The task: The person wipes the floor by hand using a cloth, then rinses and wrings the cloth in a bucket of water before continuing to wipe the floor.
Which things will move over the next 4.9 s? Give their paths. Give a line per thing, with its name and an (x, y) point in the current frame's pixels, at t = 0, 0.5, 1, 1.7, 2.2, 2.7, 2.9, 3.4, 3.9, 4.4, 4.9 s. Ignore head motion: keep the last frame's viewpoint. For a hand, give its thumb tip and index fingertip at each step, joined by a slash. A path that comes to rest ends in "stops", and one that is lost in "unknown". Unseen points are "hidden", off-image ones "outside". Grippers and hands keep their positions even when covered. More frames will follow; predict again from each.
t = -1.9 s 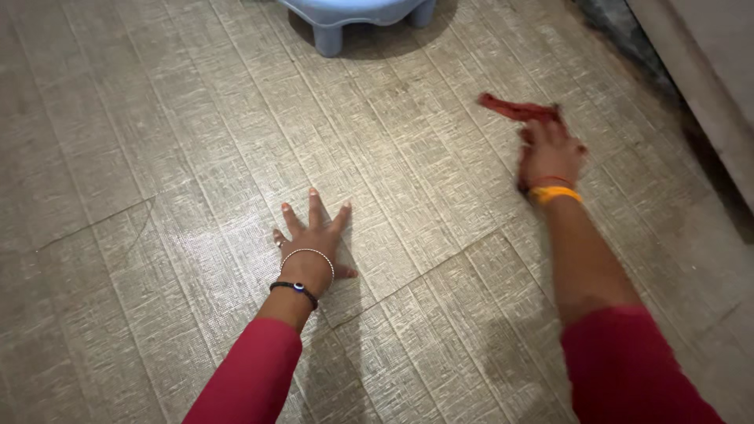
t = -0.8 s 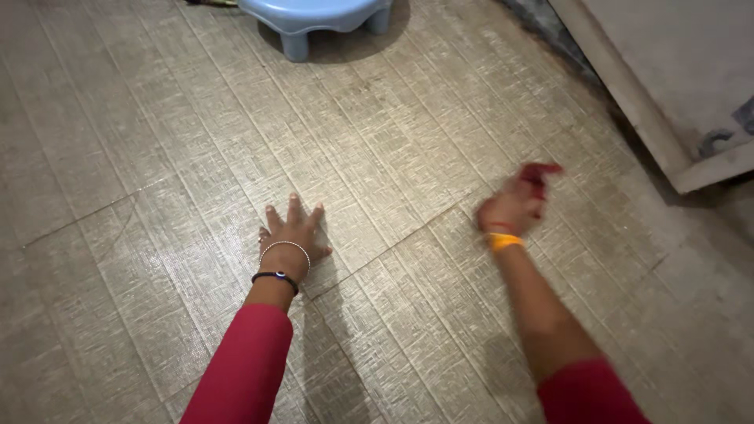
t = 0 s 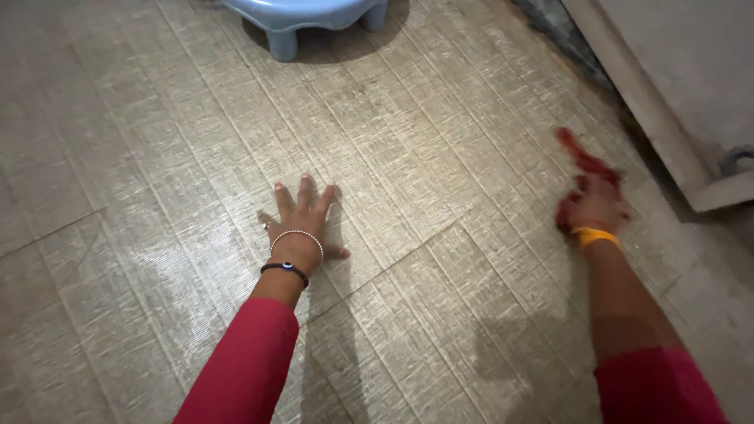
red cloth: (591, 174) (528, 98) (346, 106) (212, 254) (210, 214) (403, 123) (420, 113) (216, 156) (169, 315) (197, 362) outside
left hand: (346, 263)/(332, 188) (349, 257)/(342, 178) (344, 261)/(325, 187) (199, 357)/(80, 322) (230, 346)/(154, 276) (236, 349)/(188, 260) (233, 346)/(184, 259) (246, 340)/(172, 281) outside/(147, 382) outside outside
right hand: (572, 194)/(577, 173) (521, 117)/(518, 101) (349, 128)/(323, 110) (246, 243)/(210, 210) (229, 278)/(193, 224) (378, 161)/(402, 108) (392, 150)/(426, 121) (211, 172)/(199, 155) (235, 326)/(208, 328) (251, 380)/(199, 403) (7, 412)/outside

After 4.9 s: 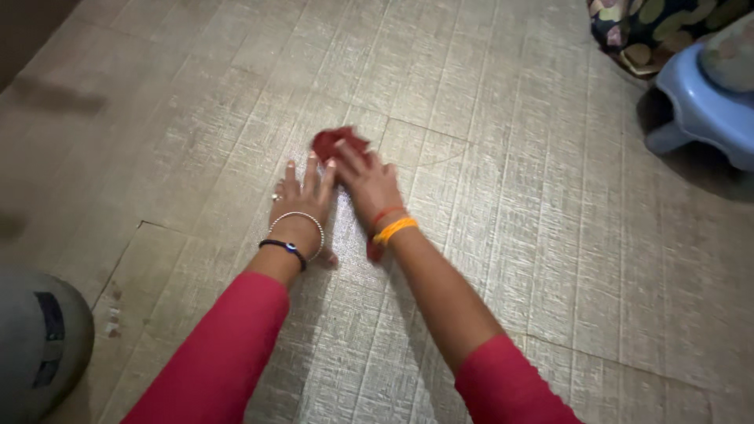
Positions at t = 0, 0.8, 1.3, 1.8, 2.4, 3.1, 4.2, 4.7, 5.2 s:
red cloth: (342, 153) (626, 233) (427, 177) (494, 232) outside (573, 338) outside (585, 344) (573, 260)
left hand: (333, 268)/(329, 161) (313, 245)/(338, 160) (349, 271)/(350, 175) (431, 310)/(456, 212) (499, 363)/(545, 273) (423, 354)/(434, 254) (474, 415)/(513, 319) (455, 398)/(503, 308) (429, 372)/(484, 279)
right hand: (350, 186)/(332, 164) (611, 254)/(623, 232) (405, 202)/(403, 180) (494, 272)/(486, 242) outside (543, 353)/(557, 334) outside (532, 347)/(545, 323) (561, 276)/(558, 267)

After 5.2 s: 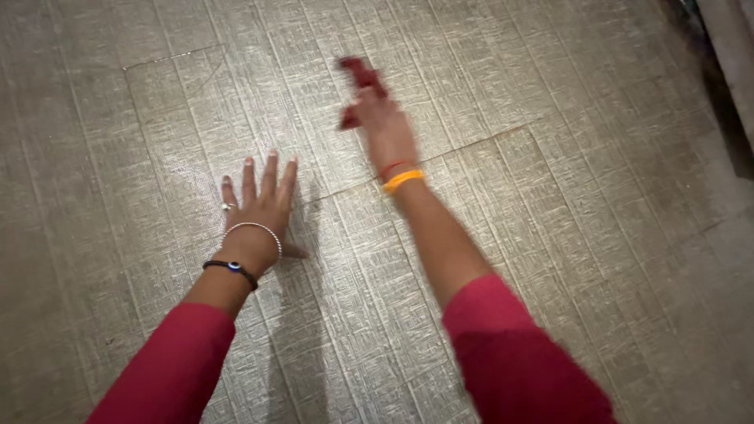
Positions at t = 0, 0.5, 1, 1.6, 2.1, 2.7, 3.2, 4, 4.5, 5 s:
red cloth: (363, 90) (543, 143) (514, 66) (237, 118) (144, 299) hidden outside outside outside outside
left hand: (307, 261)/(291, 158) (302, 223)/(278, 126) (305, 222)/(272, 134) (289, 240)/(244, 154) outside unknown
right hand: (363, 110)/(360, 104) (528, 184)/(528, 157) (491, 81)/(501, 58) (254, 160)/(221, 144) (125, 281)/(73, 280) unknown

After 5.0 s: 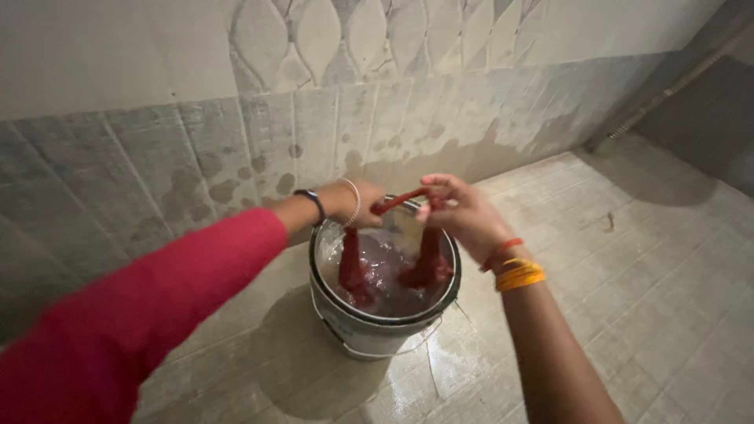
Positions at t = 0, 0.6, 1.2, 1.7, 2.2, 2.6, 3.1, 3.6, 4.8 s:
red cloth: (406, 230) (414, 246) (407, 265) (415, 286) (397, 226) (417, 206) (363, 229) (383, 275) (381, 255)
left hand: (377, 225)/(376, 212) (378, 261)/(374, 256) (375, 288)/(382, 275) (370, 289)/(392, 267) (378, 266)/(407, 225) (381, 239)/(387, 232) (381, 212)/(390, 184) (356, 270)/(384, 237) (356, 259)/(365, 237)
right hand: (424, 213)/(425, 190) (424, 187)/(429, 192) (418, 261)/(409, 263) (433, 300)/(433, 295) (429, 159)/(418, 165) (495, 122)/(480, 123) (380, 249)/(391, 198) (387, 275)/(388, 267) (387, 237)/(374, 220)

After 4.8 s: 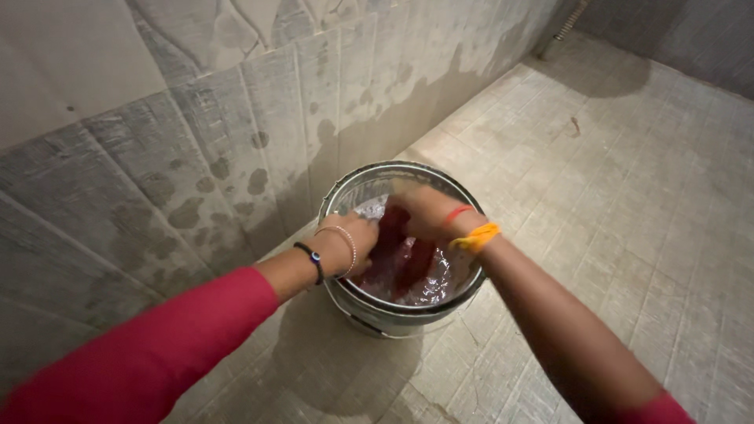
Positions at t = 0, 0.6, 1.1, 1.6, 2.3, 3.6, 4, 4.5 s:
red cloth: (398, 247) (416, 274) (413, 255) (417, 278) (410, 249) (428, 258) (405, 246) (304, 287)
grey bucket: (402, 249) (402, 249) (402, 249) (402, 249) (402, 249) (402, 249) (402, 249) (252, 317)
left hand: (370, 259)/(371, 231) (366, 263)/(371, 260) (356, 266)/(353, 261) (381, 269)/(382, 267) (373, 243)/(373, 227) (331, 256)/(323, 260) (290, 290)/(287, 281) (125, 341)/(149, 325)
right hand: (402, 227)/(381, 212) (420, 269)/(422, 260) (423, 220)/(412, 200) (414, 264)/(408, 257) (402, 226)/(392, 219) (442, 244)/(435, 227) (414, 227)/(410, 213) (307, 261)/(301, 250)

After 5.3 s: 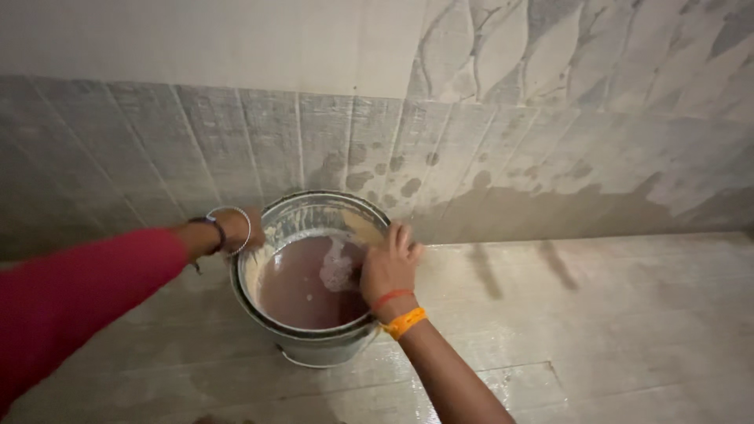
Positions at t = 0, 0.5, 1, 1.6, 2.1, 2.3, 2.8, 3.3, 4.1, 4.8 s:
red cloth: (358, 294) (337, 265) (347, 309) (349, 288) (347, 321) (336, 293) (338, 246) (355, 248) (341, 242) (329, 237)
grey bucket: (318, 277) (306, 287) stops
left hand: (255, 241)/(248, 244) (266, 231)/(275, 206) (317, 316)/(324, 305) (320, 289)/(324, 282) (313, 298)/(330, 282) (302, 310)/(343, 271) (327, 274)/(355, 243) (341, 302)/(367, 277) (358, 308)/(368, 303) (314, 221)/(345, 201)
right hand: (372, 256)/(376, 252) (336, 231)/(330, 220) (344, 288)/(356, 267) (350, 267)/(342, 243) (341, 321)/(343, 314) (339, 284)/(334, 274) (376, 213)/(376, 208) (382, 223)/(387, 211) (380, 303)/(375, 278) (302, 269)/(364, 211)

